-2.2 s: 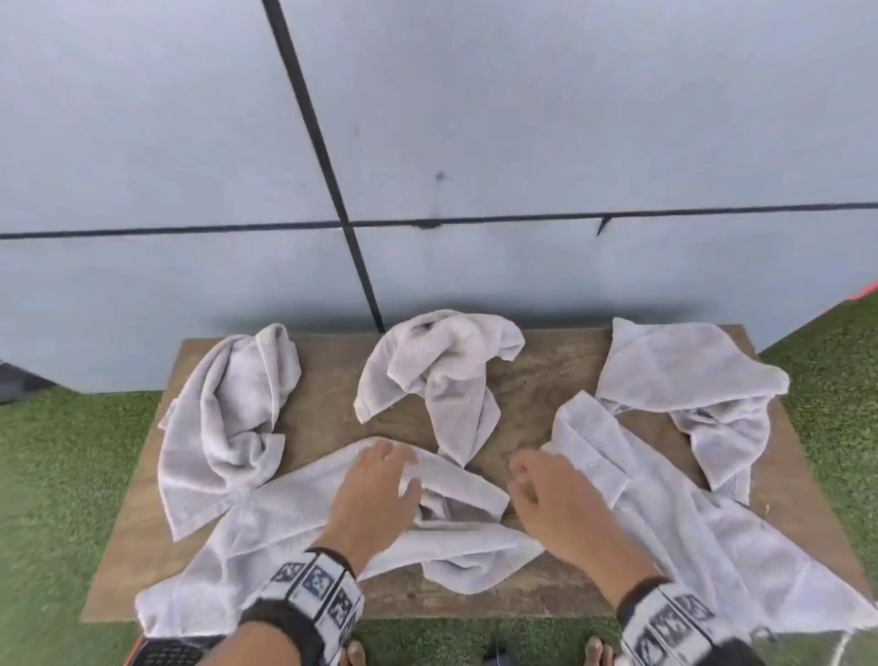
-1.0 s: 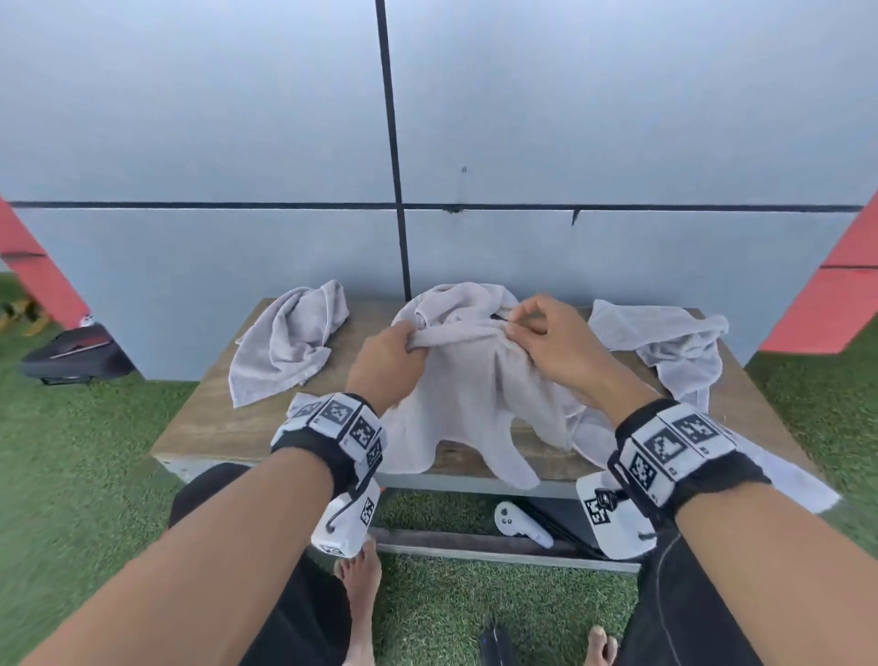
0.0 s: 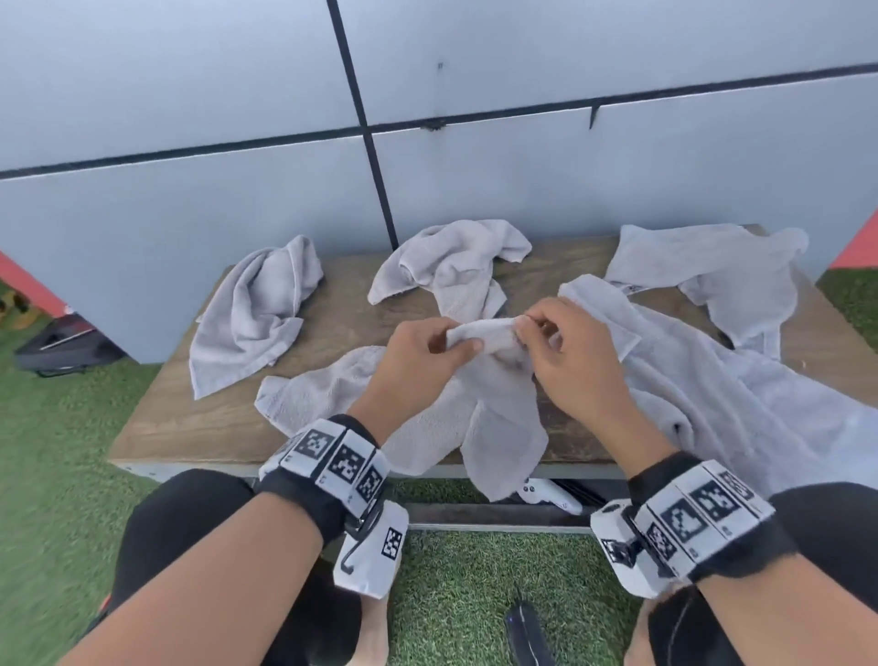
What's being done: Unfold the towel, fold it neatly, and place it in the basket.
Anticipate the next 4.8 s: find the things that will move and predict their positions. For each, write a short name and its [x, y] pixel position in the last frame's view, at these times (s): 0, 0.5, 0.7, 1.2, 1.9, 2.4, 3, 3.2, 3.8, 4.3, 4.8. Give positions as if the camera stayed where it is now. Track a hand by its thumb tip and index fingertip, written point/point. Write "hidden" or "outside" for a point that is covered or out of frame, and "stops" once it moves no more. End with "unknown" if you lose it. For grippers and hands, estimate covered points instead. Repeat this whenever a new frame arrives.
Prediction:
light grey towel with checkered stripe: [460, 405] [477, 413] [479, 423] [457, 402] [467, 405] [479, 394] [477, 373] [484, 356] [479, 361] [484, 359] [467, 369]
left hand: [477, 339]/[459, 359] [512, 358]/[497, 374] [517, 371]/[499, 387] [460, 355]/[441, 371] [484, 342]/[501, 346] [492, 333]/[493, 341] [480, 346]/[466, 363] [432, 352]/[422, 370] [414, 345]/[421, 343] [429, 331]/[425, 346] [478, 367]/[465, 332]
right hand: [518, 322]/[522, 334] [510, 347]/[510, 330] [505, 353]/[511, 346] [541, 296]/[545, 270] [507, 344]/[502, 324] [509, 340]/[511, 333] [505, 339]/[514, 343] [564, 303]/[569, 302] [546, 316]/[546, 315] [558, 323]/[551, 336] [494, 340]/[500, 335]

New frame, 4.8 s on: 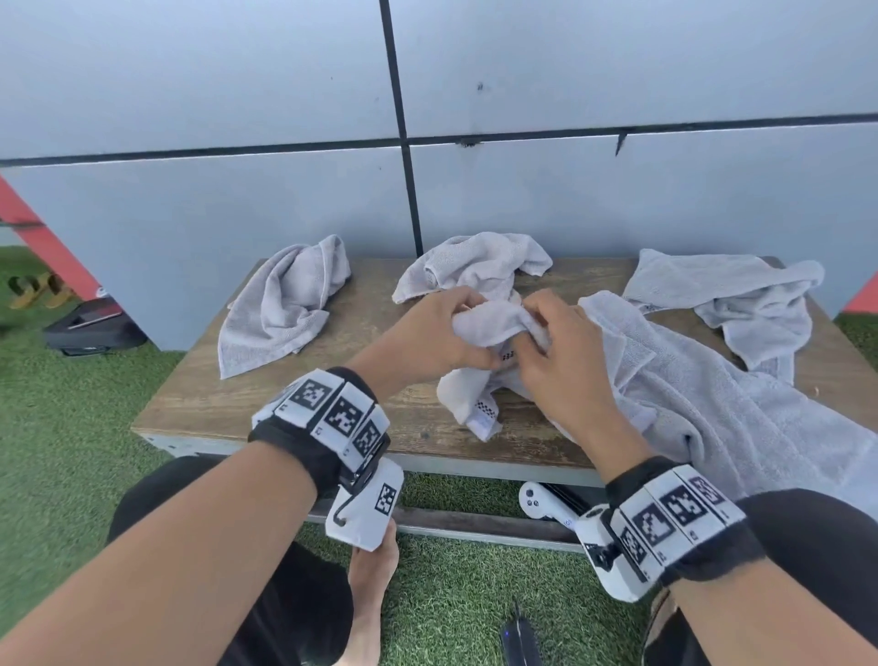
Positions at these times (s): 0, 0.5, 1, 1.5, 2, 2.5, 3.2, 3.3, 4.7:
light grey towel with checkered stripe: [490, 360] [498, 357] [543, 366] [516, 412] [490, 233] [450, 73] [447, 137] [450, 143] [463, 323]
left hand: [500, 360]/[489, 328] [507, 301]/[492, 308] [446, 315]/[425, 340] [514, 412]/[496, 423] [483, 158]/[468, 169] [445, 3]/[420, 34] [358, 78]/[360, 100] [359, 90]/[358, 113] [369, 284]/[335, 305]
right hand: [517, 336]/[523, 332] [534, 291]/[522, 291] [629, 308]/[635, 329] [553, 409]/[559, 430] [530, 150]/[524, 157] [493, 8]/[494, 23] [545, 52]/[551, 68] [553, 63]/[563, 82] [587, 277]/[586, 297]

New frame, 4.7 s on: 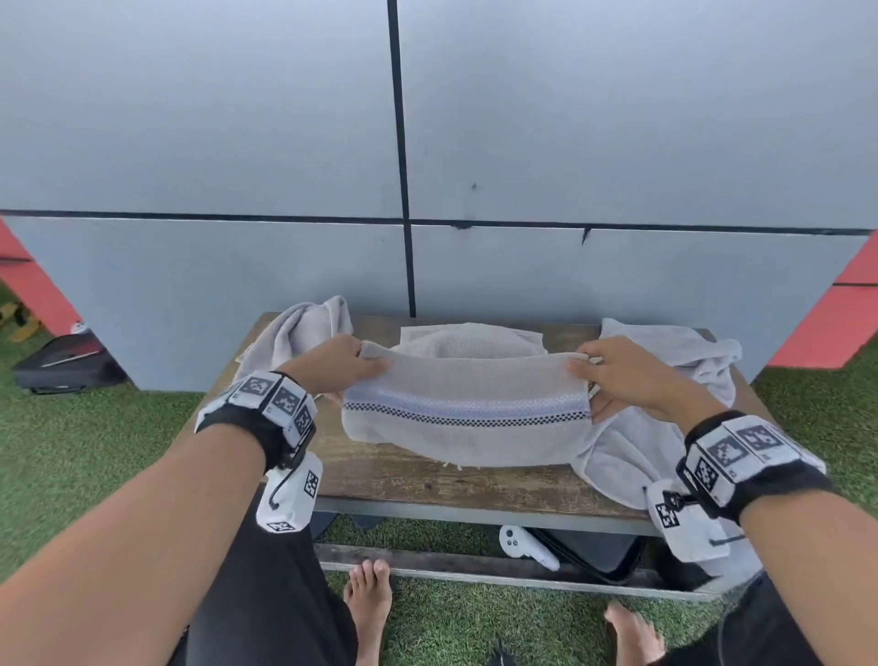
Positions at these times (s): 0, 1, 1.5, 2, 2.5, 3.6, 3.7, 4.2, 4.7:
light grey towel with checkered stripe: [469, 395] [468, 390] [469, 391] [473, 358] [473, 342] [457, 344] [454, 341] [455, 489] [454, 469]
left hand: [390, 360]/[361, 377] [425, 328]/[421, 331] [427, 336]/[419, 339] [415, 303]/[407, 303] [378, 270]/[369, 273] [332, 257]/[335, 256] [326, 270]/[331, 275] [348, 467]/[345, 476] [358, 427]/[351, 442]
right hand: [567, 363]/[566, 378] [523, 340]/[527, 341] [522, 343]/[530, 342] [548, 295]/[553, 299] [578, 277]/[591, 282] [582, 264]/[583, 247] [582, 274]/[576, 267] [564, 466]/[565, 468] [537, 420]/[535, 427]

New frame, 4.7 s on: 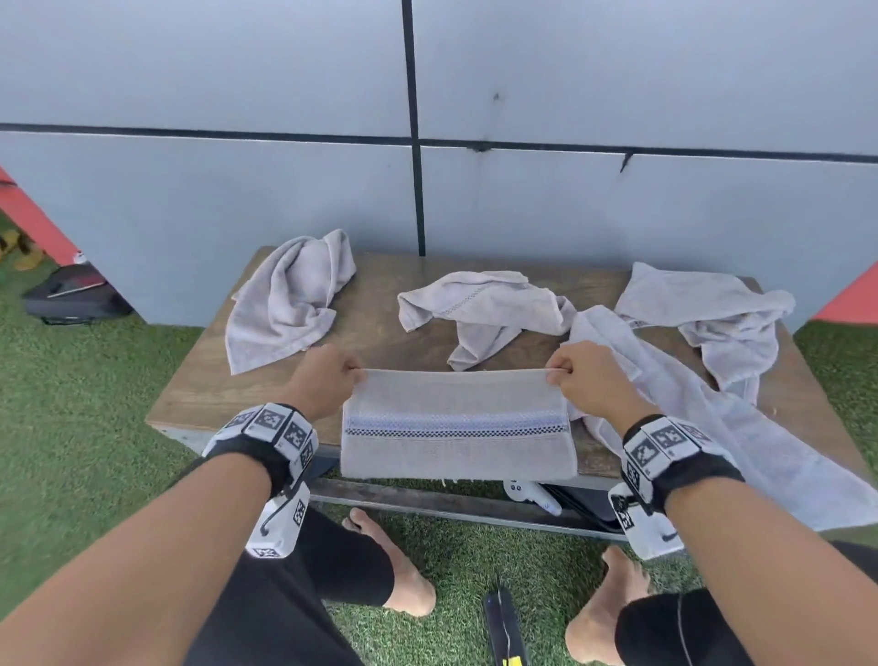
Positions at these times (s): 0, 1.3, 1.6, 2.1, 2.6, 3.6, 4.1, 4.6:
light grey towel with checkered stripe: [458, 423] [458, 408] [466, 292] [460, 388] stops
left hand: [357, 375]/[350, 391] [360, 355]/[358, 353] [348, 301]/[348, 297] [369, 417]/[346, 429] [348, 396]/[333, 409] [450, 379]/[445, 346] [436, 377]/[427, 344] [402, 374]/[389, 344]
right hand: [552, 375]/[549, 383] [556, 359]/[557, 362] [583, 302]/[578, 292] [563, 414]/[584, 430] [570, 403]/[593, 408] [457, 382]/[458, 347] [471, 382]/[488, 344] [502, 377]/[530, 346]

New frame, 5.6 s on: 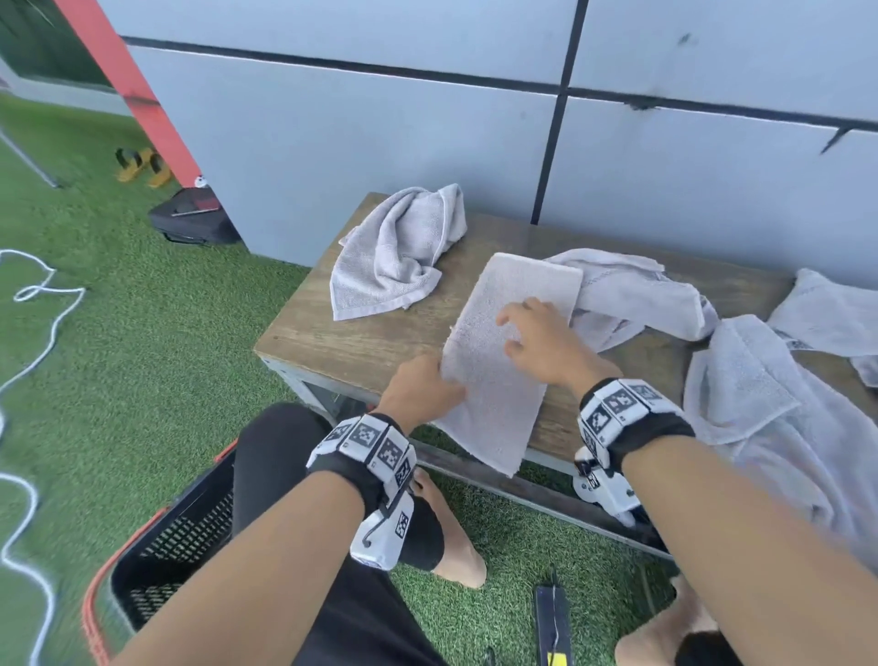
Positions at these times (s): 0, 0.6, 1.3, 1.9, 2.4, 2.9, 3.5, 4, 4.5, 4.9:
light grey towel with checkered stripe: [501, 357] [524, 330] [511, 387] [510, 360] [509, 361] [508, 357] [507, 355] [508, 354] [506, 370] [475, 354]
left hand: [456, 392]/[446, 393] [487, 373]/[497, 339] [476, 354]/[455, 381] [473, 319]/[462, 329] [468, 320]/[455, 333] [469, 309]/[458, 314] [502, 349]/[496, 315] [497, 335]/[472, 297] [487, 368]/[460, 365] [464, 335]/[466, 322]
right hand: [512, 344]/[500, 322] [511, 410]/[513, 363] [538, 388]/[541, 397] [549, 339]/[562, 356] [546, 331]/[553, 349] [549, 322]/[558, 329] [510, 345]/[516, 318] [527, 345]/[536, 327] [538, 380]/[560, 399] [506, 336]/[504, 341]

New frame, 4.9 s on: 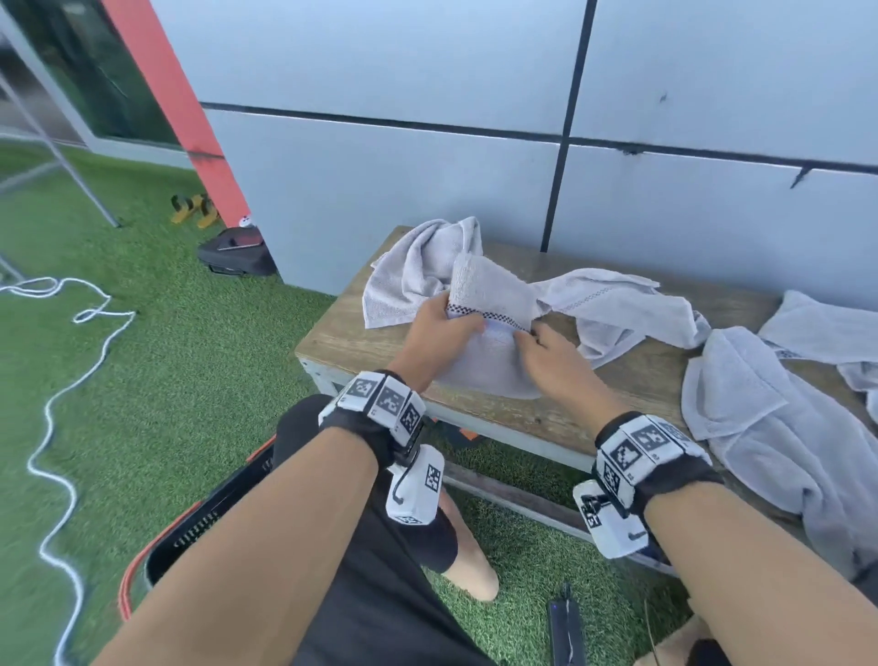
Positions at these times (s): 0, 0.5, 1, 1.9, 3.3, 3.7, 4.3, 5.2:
light grey towel with checkered stripe: [491, 327] [181, 317] [175, 411] [259, 559] [194, 561] hidden hidden hidden
crumpled light grey towel: [416, 269] [416, 269] [416, 269] [416, 269] [416, 269] [416, 269] [437, 264] [583, 314]
left hand: [481, 324]/[483, 313] [235, 302]/[223, 281] [180, 418]/[172, 414] [223, 588]/[230, 567] [277, 321]/[281, 327] [396, 331]/[396, 337] [440, 311]/[429, 296] [559, 298]/[540, 300]
right hand: [517, 329]/[515, 337] [303, 290]/[320, 294] [230, 406]/[235, 386] [269, 538]/[268, 526] [339, 341]/[335, 344] [429, 325]/[426, 323] [456, 291]/[449, 294] [695, 253]/[692, 265]

